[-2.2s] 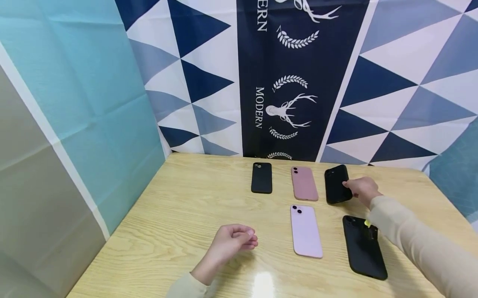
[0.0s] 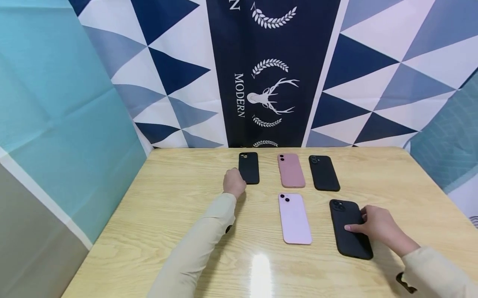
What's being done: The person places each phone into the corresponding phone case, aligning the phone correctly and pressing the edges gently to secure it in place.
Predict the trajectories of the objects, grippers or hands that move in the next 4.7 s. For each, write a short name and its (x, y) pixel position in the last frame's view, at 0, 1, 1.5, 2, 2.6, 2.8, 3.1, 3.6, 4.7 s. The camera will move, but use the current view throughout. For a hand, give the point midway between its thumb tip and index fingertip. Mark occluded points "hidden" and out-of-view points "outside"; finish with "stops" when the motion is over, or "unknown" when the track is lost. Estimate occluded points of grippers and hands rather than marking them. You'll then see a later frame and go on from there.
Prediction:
right hand: (361, 222) (361, 217) (350, 211) (342, 210) (324, 211) (312, 218) (302, 223) stops

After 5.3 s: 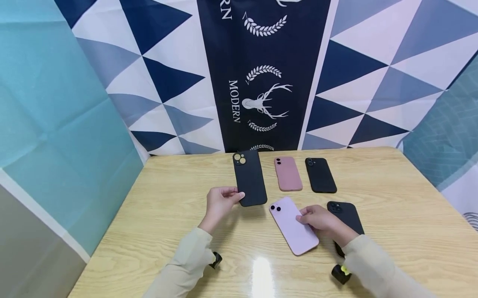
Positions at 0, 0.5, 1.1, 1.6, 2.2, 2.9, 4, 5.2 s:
black phone case: (250, 178) (258, 197) (266, 207) (269, 209) (271, 208) (267, 210) (260, 204) (263, 228)
light pink phone: (294, 226) (285, 212) (283, 211) (272, 211) (271, 208) (268, 209) (261, 203) (264, 227)
left hand: (250, 192) (255, 210) (263, 220) (265, 221) (269, 227) (265, 227) (258, 223) (261, 221)
right hand: (305, 220) (297, 209) (292, 204) (279, 204) (282, 203) (281, 203) (277, 226) (279, 211)

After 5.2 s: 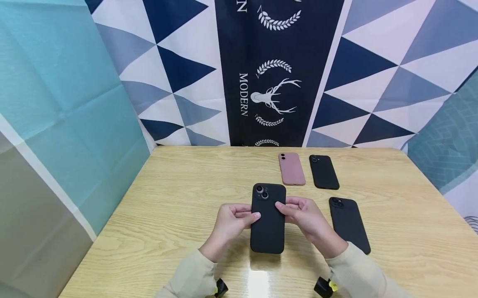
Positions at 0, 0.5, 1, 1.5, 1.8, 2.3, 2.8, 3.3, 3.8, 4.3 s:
black phone case: (268, 218) (267, 223) (264, 228) (267, 233) (267, 233) (268, 240) (264, 221) (269, 208) (276, 212) hidden
light pink phone: (268, 218) (267, 223) (264, 228) (267, 233) (267, 233) (268, 240) (264, 221) (269, 208) (276, 212) hidden
left hand: (266, 211) (267, 201) (266, 204) (270, 209) (268, 203) (267, 205) (259, 191) (265, 203) (275, 212) unknown
right hand: (283, 203) (283, 207) (280, 204) (283, 204) (283, 203) (282, 207) (280, 216) (288, 204) (295, 207) unknown

